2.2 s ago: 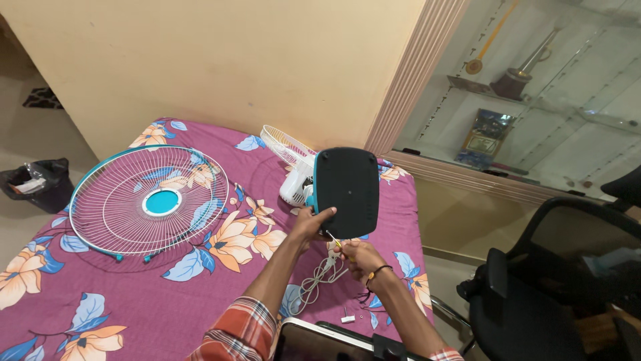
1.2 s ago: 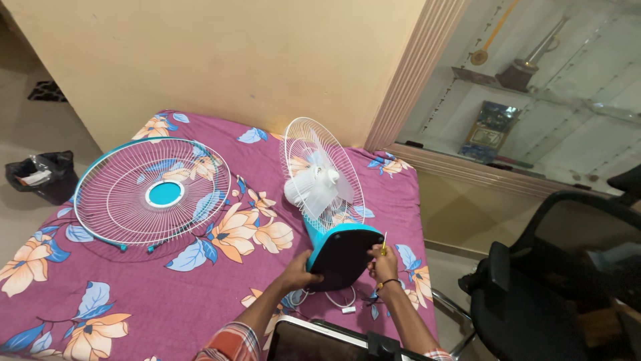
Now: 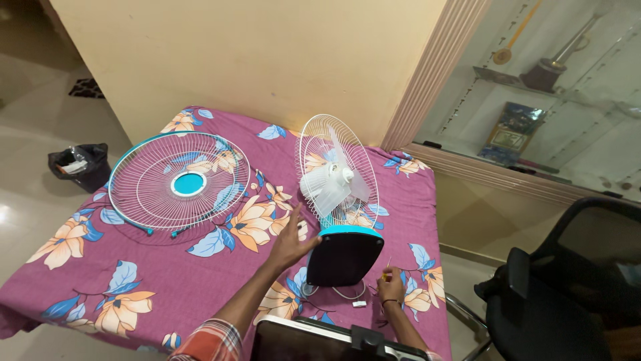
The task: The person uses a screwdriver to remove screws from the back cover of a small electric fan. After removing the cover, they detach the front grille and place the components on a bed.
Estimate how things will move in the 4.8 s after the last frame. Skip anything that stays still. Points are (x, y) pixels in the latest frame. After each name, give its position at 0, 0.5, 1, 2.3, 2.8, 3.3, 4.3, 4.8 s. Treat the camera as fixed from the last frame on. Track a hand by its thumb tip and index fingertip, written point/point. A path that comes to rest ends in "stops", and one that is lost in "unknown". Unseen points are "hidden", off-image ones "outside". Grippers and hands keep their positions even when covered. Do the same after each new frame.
teal and white table fan: (339, 213) (342, 211) (339, 211) (327, 214) (331, 211) (344, 212) (317, 205) (307, 201)
yellow screwdriver: (387, 273) (372, 285) stops
left hand: (322, 239)/(298, 202) (347, 231)/(341, 215) (350, 239)/(345, 223) (284, 272)/(285, 250) (320, 248)/(309, 226) (386, 259)/(379, 231) (304, 237)/(295, 214) (275, 214)/(263, 198)
right hand: (378, 277)/(385, 268) (371, 294)/(375, 289) (400, 286)/(406, 273) (350, 258)/(372, 243) (381, 239)/(392, 227) (395, 240)/(397, 230) (337, 258)/(331, 236) (346, 245)/(341, 221)

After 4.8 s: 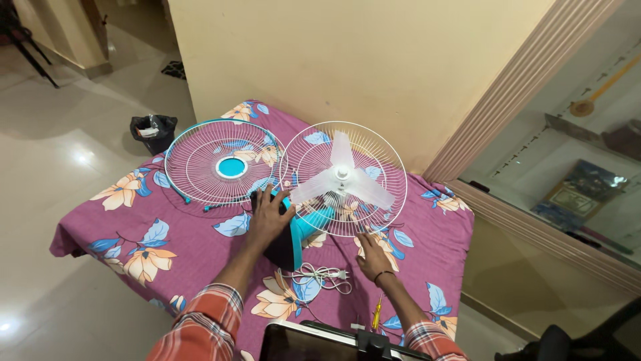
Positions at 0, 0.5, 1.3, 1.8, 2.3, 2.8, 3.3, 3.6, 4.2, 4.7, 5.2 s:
teal and white table fan: (330, 205) (332, 205) (320, 199) (318, 201) (315, 196) (318, 202) (317, 200) (320, 206) (351, 219) (366, 225) (362, 224)
left hand: (295, 207)/(288, 190) (289, 198)/(266, 180) (265, 185)/(249, 177) (283, 205)/(248, 193) (284, 211)/(250, 194) (283, 222)/(247, 211) (281, 221)/(247, 210) (280, 222)/(249, 208) (295, 213)/(276, 186) (311, 202)/(305, 180) (310, 193)/(302, 179)
right hand: (357, 258)/(359, 233) (356, 255)/(354, 230) (339, 235)/(339, 219) (340, 224)/(340, 219) (374, 201)/(380, 185) (358, 188)/(372, 196) (352, 206)/(350, 204) (352, 210)/(353, 207) (376, 226)/(380, 224) (385, 228)/(391, 231) (375, 214)/(385, 228)

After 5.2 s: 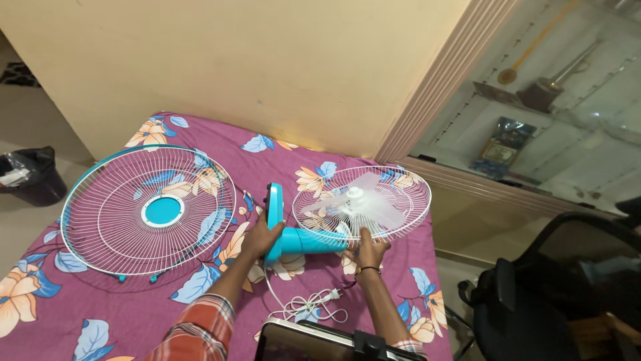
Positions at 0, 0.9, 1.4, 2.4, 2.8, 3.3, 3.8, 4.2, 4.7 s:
small white plastic piece: hidden (367, 346) (367, 346) (362, 334) (361, 329) (359, 294) (377, 285) (383, 290) (378, 282)
left hand: (284, 224)/(267, 208) (283, 218)/(262, 209) (306, 280)/(308, 266) (381, 347)/(382, 333) (364, 335)/(359, 330) (361, 300)/(360, 292) (377, 295)/(378, 282) (381, 298)/(384, 283) (371, 284)/(380, 284)
right hand: (363, 229)/(374, 237) (370, 312)/(375, 307) (373, 325)/(371, 318) (414, 347)/(411, 342) (417, 353)/(413, 348) (398, 316)/(395, 311) (393, 296)/(394, 281) (395, 293)/(392, 287) (391, 283)/(386, 285)

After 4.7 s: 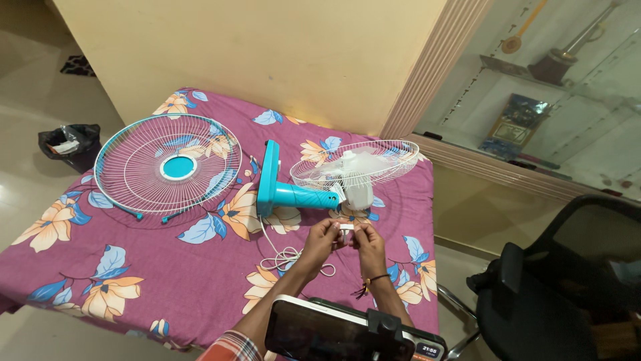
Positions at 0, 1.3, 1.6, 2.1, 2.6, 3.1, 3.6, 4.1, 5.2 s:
teal and white table fan: (335, 191) (335, 191) (335, 191) (335, 191) (335, 190) (337, 201) (334, 202) (334, 204) (330, 225)
small white plastic piece: (347, 227) (350, 226) (349, 226) (359, 240) (413, 210) (386, 208) hidden hidden hidden
left hand: (337, 223)/(346, 225) (348, 223)/(353, 222) (343, 220)/(347, 221) (343, 231)/(337, 229) (314, 218)/(323, 203) (316, 216)/(323, 200) (317, 211)/(319, 208) (316, 210)/(321, 198) (306, 221)/(315, 213)
right hand: (358, 227)/(353, 229) (348, 228)/(357, 222) (357, 222)/(355, 224) (364, 234)/(360, 238) (400, 200)/(399, 201) (377, 207)/(375, 206) (374, 194)/(369, 198) (370, 196)/(363, 198) (348, 233)/(355, 227)

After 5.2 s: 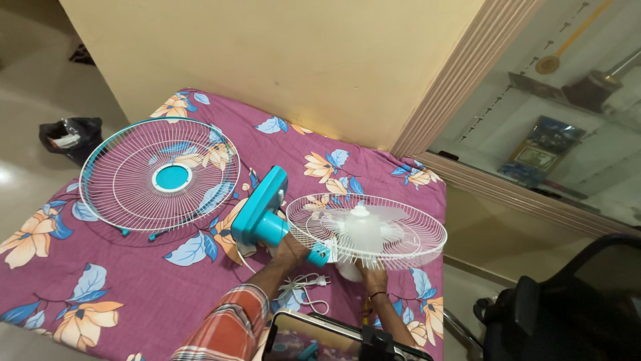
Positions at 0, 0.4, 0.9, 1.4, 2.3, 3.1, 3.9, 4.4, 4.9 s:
left hand: (305, 244)/(315, 235) (295, 247)/(300, 242) (295, 248)/(309, 236) (293, 256)/(302, 228) (295, 261)/(299, 238) (293, 260)/(297, 235) (294, 253)/(297, 229) (293, 255)/(295, 234) (293, 253)/(298, 230)
right hand: (350, 259)/(357, 251) (353, 267)/(351, 254) (353, 271)/(342, 259) (345, 251)/(368, 255) (344, 264)/(368, 267) (346, 264)/(364, 270) (364, 242)/(375, 265) (384, 258)/(369, 256) (368, 251)/(360, 251)

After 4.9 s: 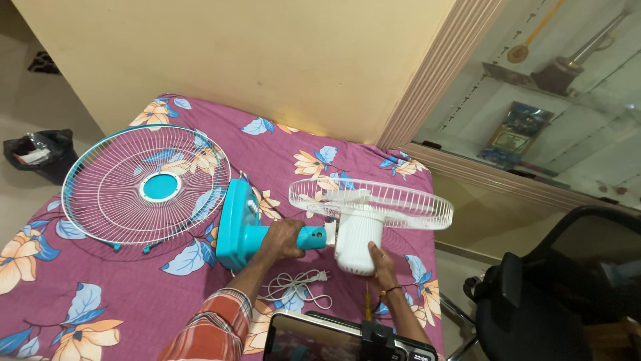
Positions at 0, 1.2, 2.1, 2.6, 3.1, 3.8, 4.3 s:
teal and white table fan: (330, 231) (329, 218) (329, 228) (322, 246) stops
left hand: (299, 252)/(301, 228) (299, 241)/(298, 217) (299, 248)/(305, 223) (288, 257)/(293, 246) (310, 266)/(305, 245) (309, 265)/(312, 240) (311, 270)/(310, 247)
right hand: (372, 243)/(363, 243) (371, 217)/(364, 234) (370, 241)/(365, 242) (363, 268)/(360, 265) (477, 246)/(476, 243) (356, 229)/(359, 206) (358, 228)/(360, 210)

